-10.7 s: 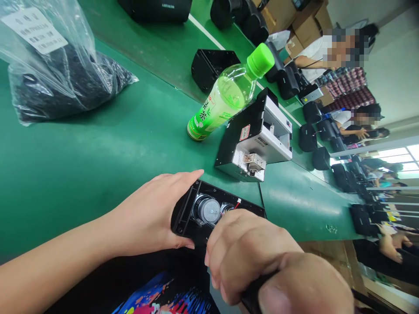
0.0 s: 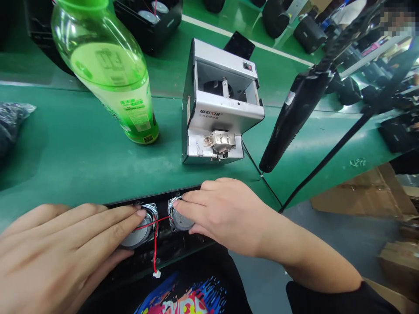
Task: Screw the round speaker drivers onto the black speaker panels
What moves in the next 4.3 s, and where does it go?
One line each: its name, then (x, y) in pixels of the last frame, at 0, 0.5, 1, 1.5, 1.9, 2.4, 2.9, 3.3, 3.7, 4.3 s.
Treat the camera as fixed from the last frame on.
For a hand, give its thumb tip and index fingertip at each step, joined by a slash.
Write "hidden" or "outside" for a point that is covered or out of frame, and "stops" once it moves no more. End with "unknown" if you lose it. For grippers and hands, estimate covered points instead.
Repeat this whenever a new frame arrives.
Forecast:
black electric screwdriver: (293, 118) (293, 118) (281, 124) hidden hidden hidden hidden hidden hidden hidden
black speaker panel with two round drivers: (141, 234) (141, 234) (147, 227) (145, 227) (145, 226) (143, 229) (145, 226) (145, 230) (144, 232) (146, 226)
right hand: (187, 218)/(182, 211) (181, 231)/(177, 210) (272, 130)/(277, 118) unknown

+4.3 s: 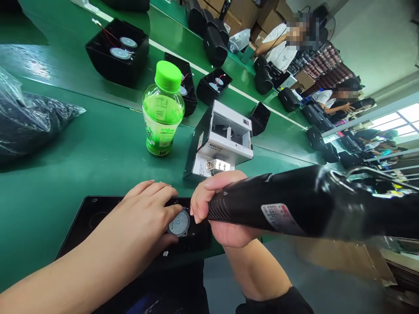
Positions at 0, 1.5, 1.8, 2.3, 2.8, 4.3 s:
black electric screwdriver: (282, 202) (398, 233) (309, 282) (271, 257) (274, 311) hidden
black speaker panel with two round drivers: (137, 229) (138, 227) (135, 230) (135, 227) (137, 232) (151, 230)
left hand: (169, 228)/(181, 217) (165, 227)/(179, 214) (166, 228)/(180, 217) (164, 229)/(179, 219) (167, 233)/(179, 222) (154, 269)/(157, 237)

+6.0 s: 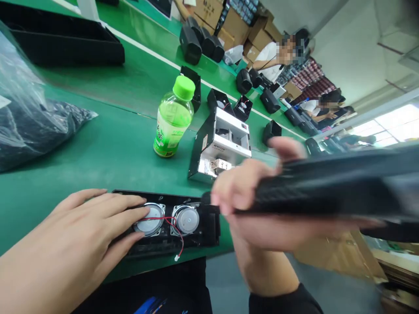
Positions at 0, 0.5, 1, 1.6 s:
black electric screwdriver: (321, 188) (336, 152) (291, 191) (212, 259)

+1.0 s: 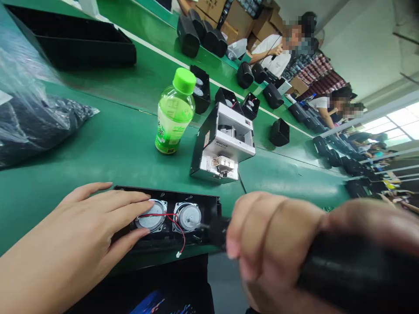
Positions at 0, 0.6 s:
black electric screwdriver: (297, 190) (211, 263)

